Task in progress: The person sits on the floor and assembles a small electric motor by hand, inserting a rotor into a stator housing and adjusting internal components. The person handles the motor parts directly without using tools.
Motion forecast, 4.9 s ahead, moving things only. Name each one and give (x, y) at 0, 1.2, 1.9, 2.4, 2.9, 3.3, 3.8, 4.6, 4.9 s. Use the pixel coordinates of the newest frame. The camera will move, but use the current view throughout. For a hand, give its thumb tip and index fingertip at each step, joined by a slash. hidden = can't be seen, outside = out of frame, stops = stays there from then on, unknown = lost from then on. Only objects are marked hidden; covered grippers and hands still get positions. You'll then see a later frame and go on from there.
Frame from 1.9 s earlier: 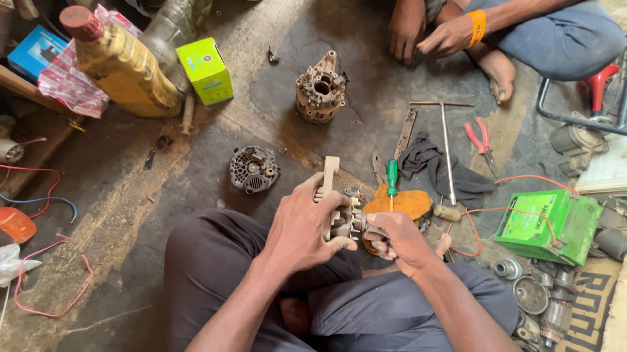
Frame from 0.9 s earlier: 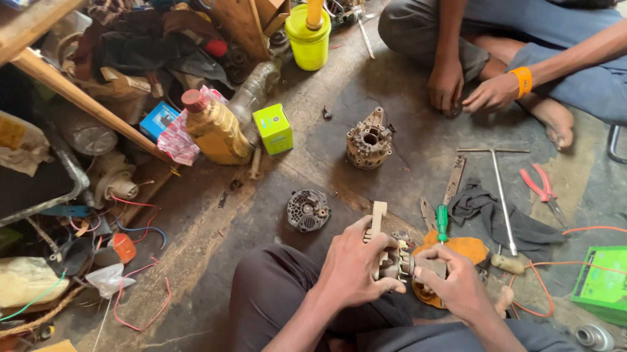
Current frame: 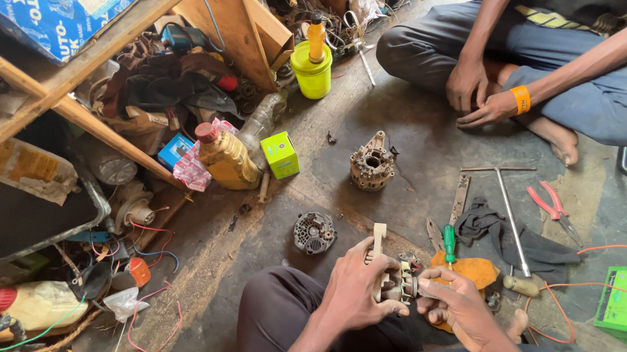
alternator rotor with beige end housing: (390, 278) (389, 275) (390, 276) (389, 275) (388, 275) (388, 275) (388, 274) (385, 266) (385, 266)
small piece of reddish-brown sandpaper: (429, 291) (430, 295) (435, 285) (430, 288) (437, 287) (433, 280) (426, 280) (424, 290) (414, 289)
left hand: (407, 314)/(395, 265) (405, 311)/(395, 263) (404, 312)/(394, 264) (405, 311)/(393, 262) (404, 310)/(393, 263) (404, 310)/(393, 262) (404, 311)/(396, 258) (408, 284)/(403, 286) (397, 276)/(397, 278)
right hand: (426, 282)/(421, 280) (440, 273)/(420, 282) (444, 281)/(442, 274) (433, 282)/(436, 265) (445, 277)/(439, 272) (432, 282)/(437, 264) (429, 295)/(429, 272) (431, 295)/(443, 295) (417, 309)/(426, 308)

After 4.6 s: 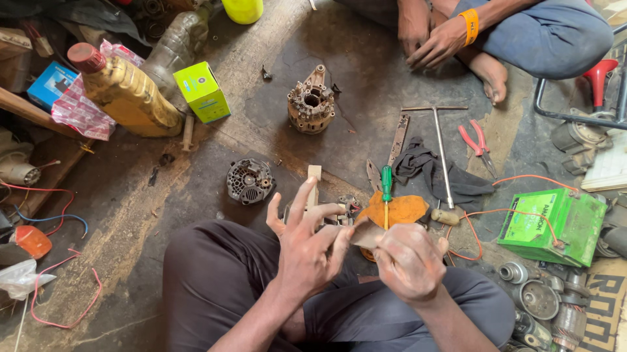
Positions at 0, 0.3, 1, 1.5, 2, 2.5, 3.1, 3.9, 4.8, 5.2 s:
small piece of reddish-brown sandpaper: (365, 234) (355, 234) (363, 239) (369, 239) (366, 215) (368, 227) stops
left hand: (350, 230)/(345, 232) (339, 222)/(339, 224) (341, 238)/(359, 229) (357, 244)/(363, 229) (347, 269)/(333, 194) (335, 260)/(332, 191) (333, 253)/(327, 191) stops
right hand: (372, 238)/(384, 238) (358, 253)/(367, 252) (372, 243)/(384, 240) (371, 249)/(381, 227) (375, 228)/(377, 219) (363, 242)/(363, 216) (373, 219)/(370, 219) (369, 224)/(366, 223) (377, 216)/(367, 217) (370, 223)/(367, 217)

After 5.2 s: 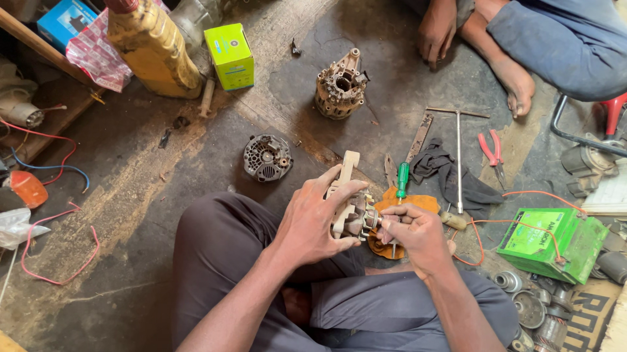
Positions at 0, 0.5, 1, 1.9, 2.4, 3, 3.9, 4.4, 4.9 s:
alternator rotor with beige end housing: (353, 210) (356, 218) (362, 225) (354, 231) (366, 222) (363, 211) (361, 206) stops
small piece of reddish-brown sandpaper: (388, 228) (389, 229) (391, 228) (380, 216) (380, 228) (391, 228) stops
left hand: (354, 246)/(364, 184) (358, 251)/(369, 190) (362, 256)/(373, 192) (355, 259)/(360, 196) (361, 252)/(373, 190) (365, 249)/(373, 180) (364, 245)/(369, 175) (360, 244)/(367, 175) (359, 248)/(365, 180)
right hand: (387, 221)/(384, 214) (389, 227)/(386, 220) (395, 215)/(389, 216) (380, 209)/(377, 208) (381, 229)/(379, 216) (396, 225)/(395, 216) (388, 212)/(381, 225) (384, 218)/(383, 233) (383, 228)/(374, 227)

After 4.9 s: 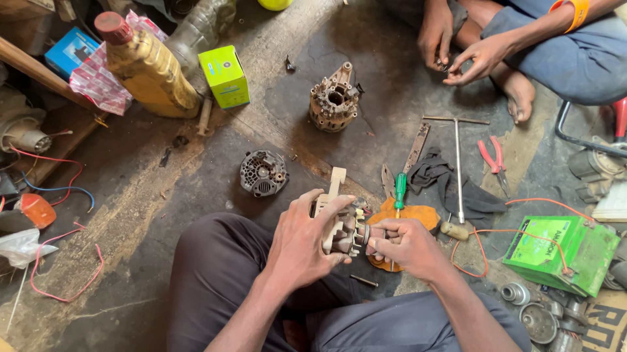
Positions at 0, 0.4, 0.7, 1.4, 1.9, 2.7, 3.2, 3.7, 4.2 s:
small piece of reddish-brown sandpaper: (378, 241) (373, 243) (374, 236) (379, 239) (373, 240) (370, 245) (400, 221) (378, 237) (367, 246)
right hand: (374, 241)/(366, 240) (371, 231)/(369, 245) (371, 240)/(364, 238) (382, 232)/(375, 230) (371, 237)/(372, 248) (368, 236)/(367, 251) (408, 214)/(402, 217) (378, 228)/(373, 233) (370, 225)/(359, 242)

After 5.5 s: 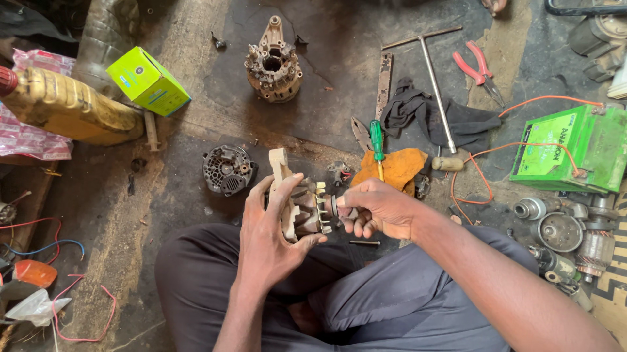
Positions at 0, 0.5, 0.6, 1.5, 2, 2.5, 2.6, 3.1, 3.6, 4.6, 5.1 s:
alternator rotor with beige end housing: (304, 205) (301, 205) (302, 205) (301, 206) (305, 213) (292, 206) (285, 206) (277, 210) stops
small piece of reddish-brown sandpaper: (348, 211) (346, 210) (348, 209) (346, 210) (350, 211) (344, 205) (337, 208) (341, 201) (332, 206) (341, 189) (336, 192)
left hand: (324, 241)/(295, 176) (322, 241)/(295, 177) (322, 241)/(295, 177) (320, 242)/(294, 177) (322, 262)/(294, 177) (315, 240)/(286, 184) (315, 242)/(286, 188) (307, 237)/(278, 194) (306, 236)/(275, 192) stops
right hand: (339, 200)/(342, 215) (339, 198)/(345, 215) (341, 197)/(345, 213) (339, 209)/(343, 220) (344, 209)/(347, 217) (342, 212)/(346, 202) (331, 213)/(338, 206) (335, 203)/(322, 173) (329, 206)/(311, 199) (339, 198)/(344, 183) (331, 200)/(341, 188)

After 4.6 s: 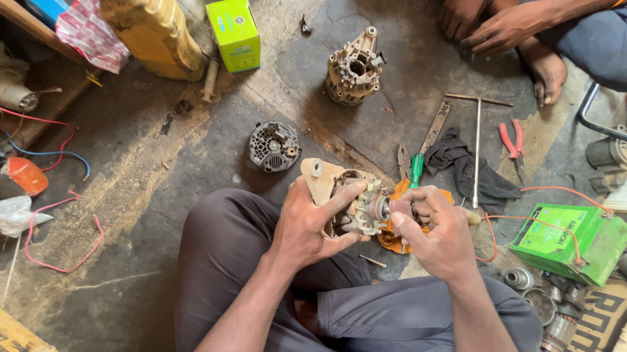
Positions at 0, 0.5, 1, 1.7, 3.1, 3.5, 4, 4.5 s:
alternator rotor with beige end housing: (348, 201) (349, 203) (349, 204) (351, 204) (362, 201) stops
small piece of reddish-brown sandpaper: (401, 208) (400, 210) (398, 212) (399, 214) (408, 213) (413, 222) stops
left hand: (362, 239)/(362, 184) (364, 240)/(361, 184) (362, 242)/(361, 186) (366, 242)/(364, 187) (374, 245)/(373, 186) (369, 242)/(371, 189) stops
right hand: (398, 216)/(404, 204) (393, 215)/(405, 208) (394, 218)/(400, 201) (392, 220)/(399, 205) (414, 229)/(408, 212) (407, 202)/(410, 224) (409, 205)/(405, 230) (410, 215)/(415, 235)

